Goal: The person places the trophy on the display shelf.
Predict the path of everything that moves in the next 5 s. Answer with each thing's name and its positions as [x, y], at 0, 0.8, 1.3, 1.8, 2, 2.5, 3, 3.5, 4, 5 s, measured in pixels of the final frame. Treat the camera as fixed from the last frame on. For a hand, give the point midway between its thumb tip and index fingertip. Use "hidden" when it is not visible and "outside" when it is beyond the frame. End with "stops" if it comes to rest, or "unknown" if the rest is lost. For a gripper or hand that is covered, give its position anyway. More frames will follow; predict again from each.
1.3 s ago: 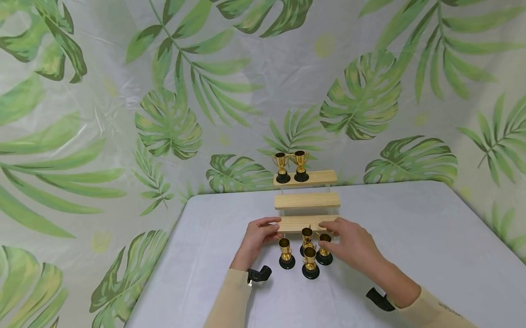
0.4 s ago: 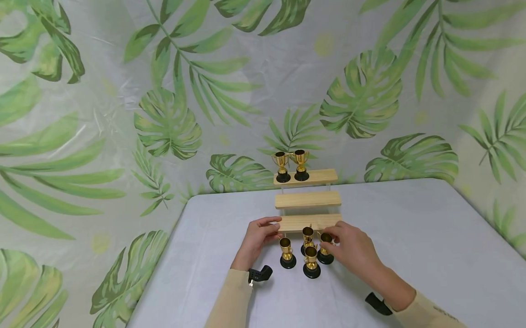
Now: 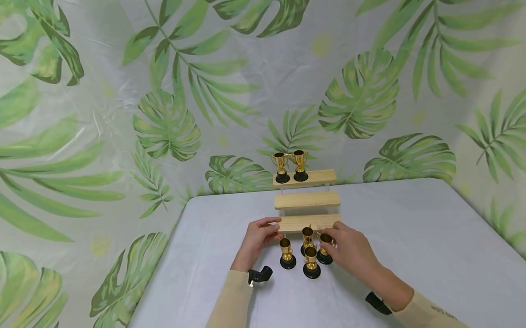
small gold trophy with black base: [325, 249] [326, 249] [326, 249] [326, 249] [327, 249] [331, 247] [334, 247] [337, 243] [339, 238] [340, 229]
right hand: [323, 239] [325, 239] [324, 239] [324, 239] [326, 239] [331, 238] [334, 238] [337, 233] [339, 227] [342, 220]

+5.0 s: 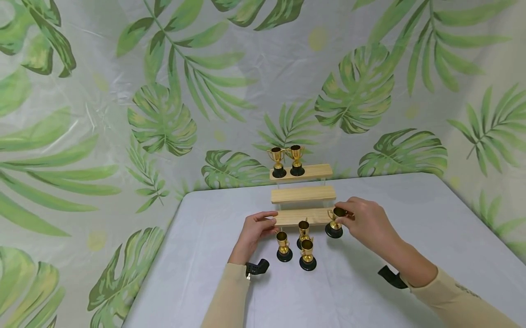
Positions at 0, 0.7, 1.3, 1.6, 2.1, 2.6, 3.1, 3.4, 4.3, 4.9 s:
small gold trophy with black base: [336, 223] [335, 216] [333, 209] [333, 205] [332, 199] [331, 192] [330, 182] [329, 177] [326, 165] [322, 160]
right hand: [338, 214] [338, 207] [337, 200] [336, 197] [335, 190] [335, 184] [332, 175] [331, 170] [328, 157] [323, 151]

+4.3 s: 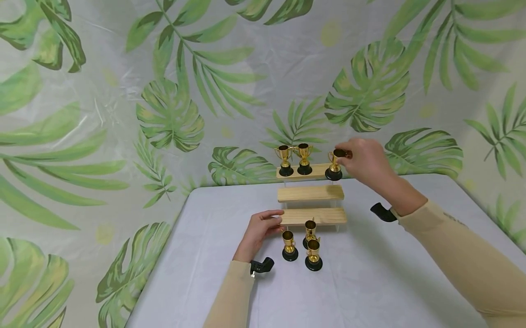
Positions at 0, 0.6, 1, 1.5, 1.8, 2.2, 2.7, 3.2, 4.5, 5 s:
small gold trophy with black base: [335, 165] [331, 160] [329, 159] [327, 158] stops
right hand: [337, 156] [332, 150] [330, 148] [328, 147] [326, 146] [325, 145] [324, 146] [324, 145] [335, 151] [338, 163]

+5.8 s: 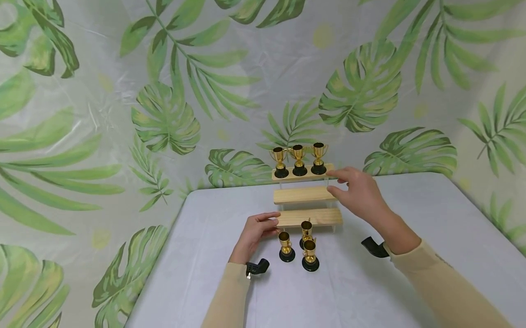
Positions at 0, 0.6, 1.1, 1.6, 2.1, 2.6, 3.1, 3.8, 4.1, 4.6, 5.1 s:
right hand: [330, 182] [324, 194] [319, 205] [313, 215] [309, 223] [306, 226] [306, 227] [307, 227] [306, 228] [307, 227] [309, 223]

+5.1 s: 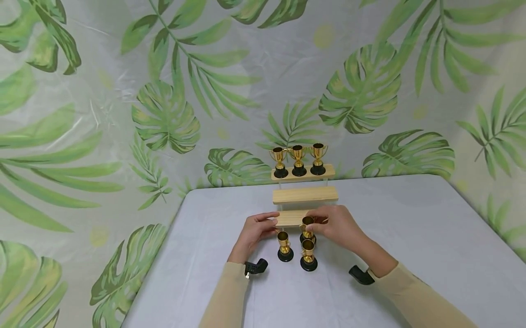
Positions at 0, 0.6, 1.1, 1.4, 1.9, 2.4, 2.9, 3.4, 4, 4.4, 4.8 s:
small gold trophy with black base: [307, 231] [310, 228] [311, 227] [311, 225] [311, 220] [309, 214] [307, 211] [304, 206] [300, 198] [299, 193] [298, 188]
right hand: [308, 222] [310, 219] [311, 217] [311, 216] [311, 211] [310, 206] [308, 200] [304, 195] [300, 188] [300, 183] [298, 178]

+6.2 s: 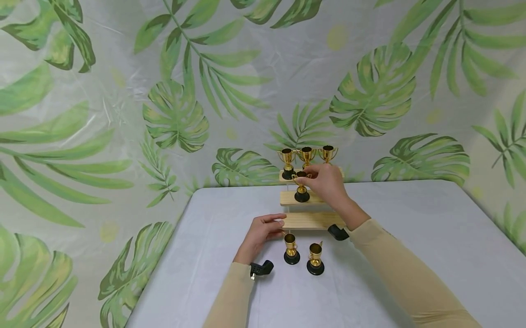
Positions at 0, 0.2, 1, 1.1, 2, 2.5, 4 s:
right hand: [302, 176] [301, 175] [300, 175] [300, 175] [301, 176] [305, 175] [315, 194]

